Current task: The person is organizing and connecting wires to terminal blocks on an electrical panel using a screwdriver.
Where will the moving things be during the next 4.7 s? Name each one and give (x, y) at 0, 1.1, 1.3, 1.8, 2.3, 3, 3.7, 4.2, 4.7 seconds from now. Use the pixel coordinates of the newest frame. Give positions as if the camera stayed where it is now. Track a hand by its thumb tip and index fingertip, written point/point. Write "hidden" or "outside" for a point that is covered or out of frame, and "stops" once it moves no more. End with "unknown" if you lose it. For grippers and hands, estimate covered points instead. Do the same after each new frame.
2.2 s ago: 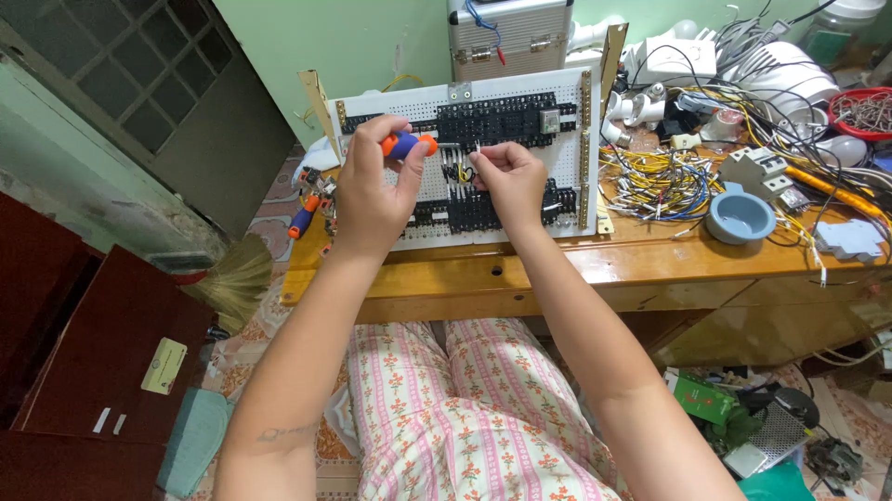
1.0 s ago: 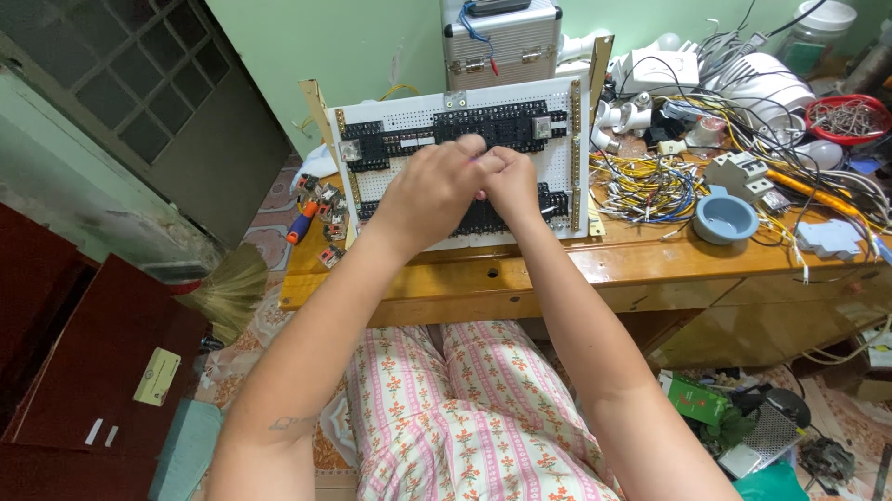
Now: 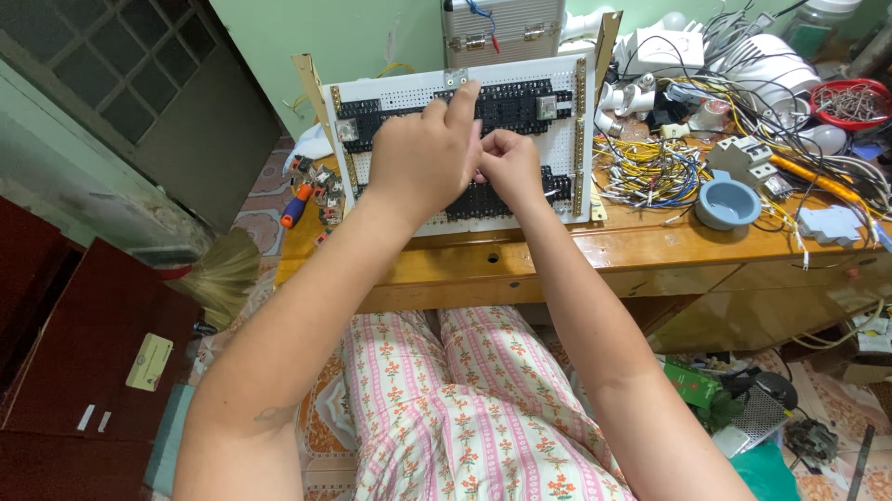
left hand: (478, 129)/(471, 82) (478, 126)/(474, 47) (495, 112)/(470, 53) (496, 118)/(486, 61) (480, 118)/(471, 67) (470, 124)/(485, 67) (482, 115)/(474, 51) (487, 114)/(480, 52) (460, 130)/(491, 57)
right hand: (472, 154)/(478, 163) (471, 124)/(484, 171) (481, 159)/(479, 165) (482, 129)/(490, 171) (473, 120)/(495, 167) (470, 138)/(472, 160) stops

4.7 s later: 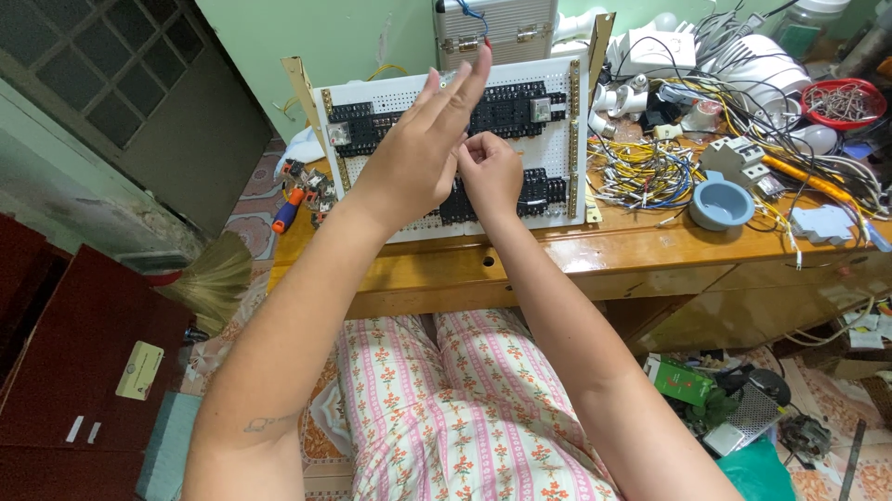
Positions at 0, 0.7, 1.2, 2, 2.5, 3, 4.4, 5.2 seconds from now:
orange and blue screwdriver: (456, 124) (459, 125) hidden hidden hidden hidden (468, 145) (407, 149)
left hand: (454, 136)/(484, 63) (466, 128)/(464, 76) (486, 118)/(467, 94) (479, 115)/(470, 75) (459, 141)/(497, 76) (452, 140)/(492, 93) (490, 154)/(476, 123) (359, 139)/(357, 133)
right hand: (459, 142)/(463, 161) (468, 142)/(472, 165) (469, 144)/(479, 169) (466, 138)/(476, 167) (469, 149)/(469, 166) (468, 148)/(476, 170) (500, 177)/(495, 171) (472, 131)/(468, 131)

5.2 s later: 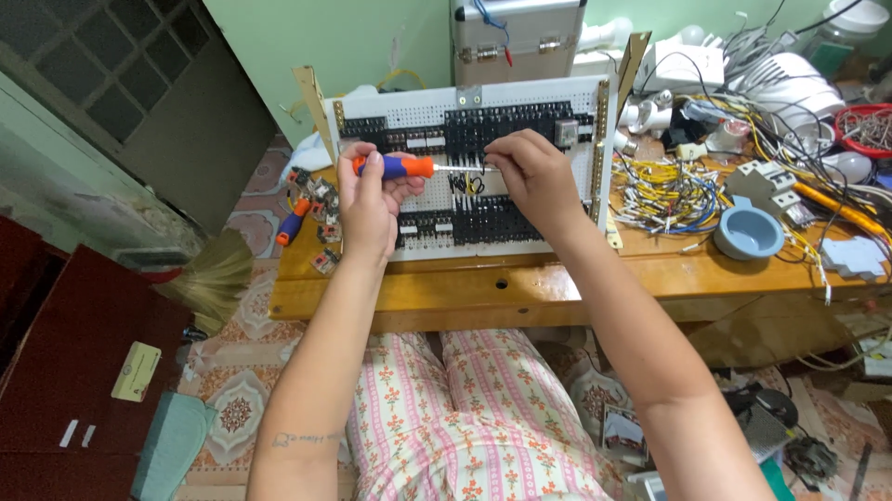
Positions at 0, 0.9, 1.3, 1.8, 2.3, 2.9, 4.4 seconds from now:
orange and blue screwdriver: (421, 167) (438, 180) (431, 175) (437, 178) (434, 178) (427, 182) (434, 232)
short black wire with white ends: (485, 161) (477, 165) (477, 174) stops
left hand: (370, 156)/(369, 149) (391, 170)/(391, 165) (383, 176)/(381, 172) (390, 177)/(386, 171) (388, 178)/(383, 171) (390, 179)/(375, 174) (430, 238)/(417, 231)
right hand: (491, 151)/(486, 151) (483, 149)/(483, 151) (482, 194)/(484, 181) (474, 192)/(482, 178) (478, 207)/(481, 181) (474, 207)/(475, 180) (484, 178)/(483, 176)

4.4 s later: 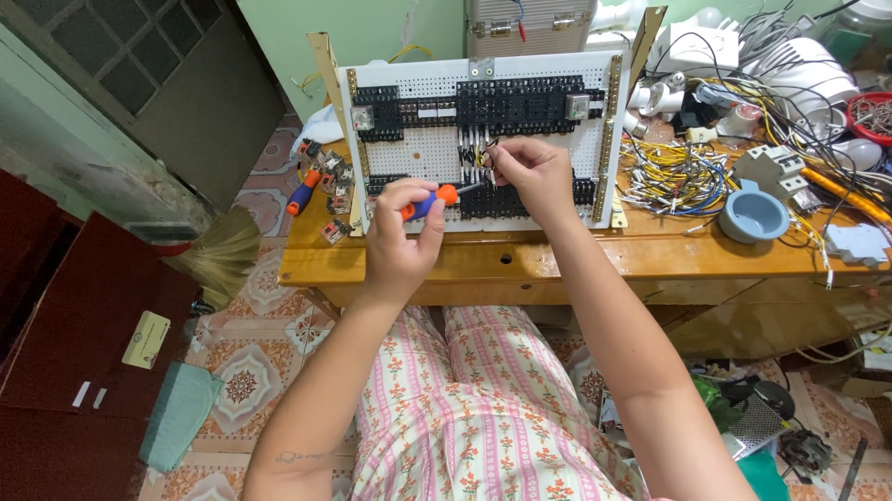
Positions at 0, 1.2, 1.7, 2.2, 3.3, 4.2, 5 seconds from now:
orange and blue screwdriver: (443, 196) (493, 208) (491, 214) (489, 220) (482, 209) hidden (474, 209)
left hand: (439, 202)/(426, 194) (504, 228)/(510, 225) (499, 229)/(497, 196) (492, 226)/(495, 189) (493, 228)/(486, 209) (493, 226)/(496, 194) (489, 230)/(469, 216)
right hand: (494, 150)/(492, 149) (493, 169)/(494, 138) stops

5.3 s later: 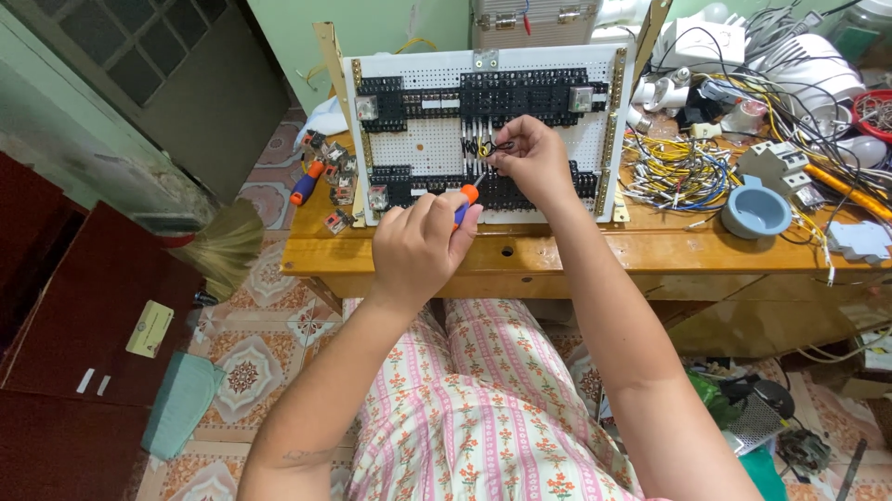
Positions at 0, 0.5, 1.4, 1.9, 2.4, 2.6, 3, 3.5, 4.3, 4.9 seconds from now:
orange and blue screwdriver: (468, 195) (471, 200) (483, 197) (486, 198) (489, 198) (490, 199) hidden hidden (494, 199) (500, 207)
left hand: (481, 213)/(459, 201) (483, 220)/(463, 207) (493, 218)/(492, 203) (490, 215)/(512, 176) (487, 229)/(520, 201) (503, 233)/(522, 201) (497, 227)/(525, 204) (494, 229)/(529, 207) (501, 231)/(524, 210) (493, 229)/(516, 200)

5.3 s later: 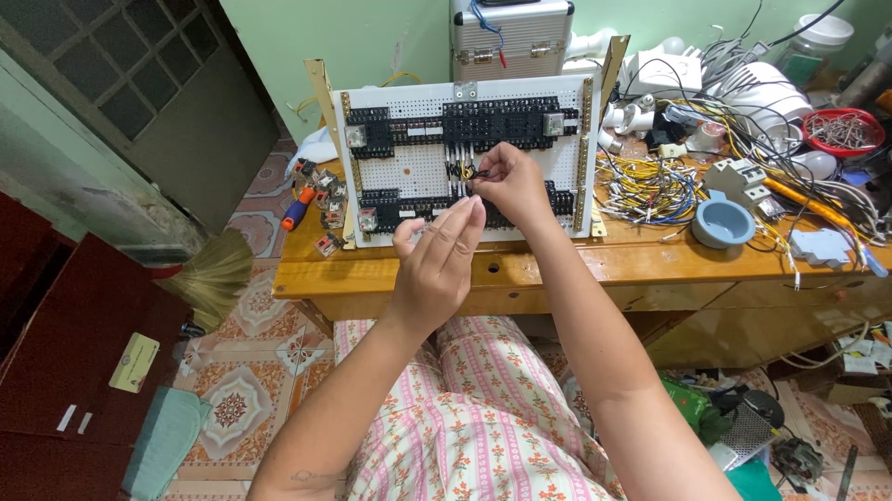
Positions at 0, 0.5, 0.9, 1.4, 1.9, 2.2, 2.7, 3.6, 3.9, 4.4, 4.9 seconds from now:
orange and blue screwdriver: (486, 225) (490, 231) (486, 227) (479, 220) (486, 231) (463, 264) (417, 360) (438, 148) (452, 139) (472, 151) hidden
left hand: (469, 239)/(489, 212) (473, 241)/(495, 215) (499, 256)/(489, 218) (490, 240)/(502, 231) (498, 241)/(498, 234) (462, 280)/(458, 260) (392, 359)/(391, 352) (433, 159)/(426, 144) (449, 149)/(445, 132) (475, 158)/(473, 142) (496, 141)/(478, 100)
right hand: (474, 187)/(481, 171) (475, 184)/(482, 171) (474, 186)/(480, 172) (475, 186)/(482, 172) (474, 186)/(481, 171) (463, 183)/(474, 171) (465, 179)/(465, 163) (470, 198)/(458, 174) (467, 202)/(478, 164) (468, 203)/(472, 174) (478, 206)/(496, 177)

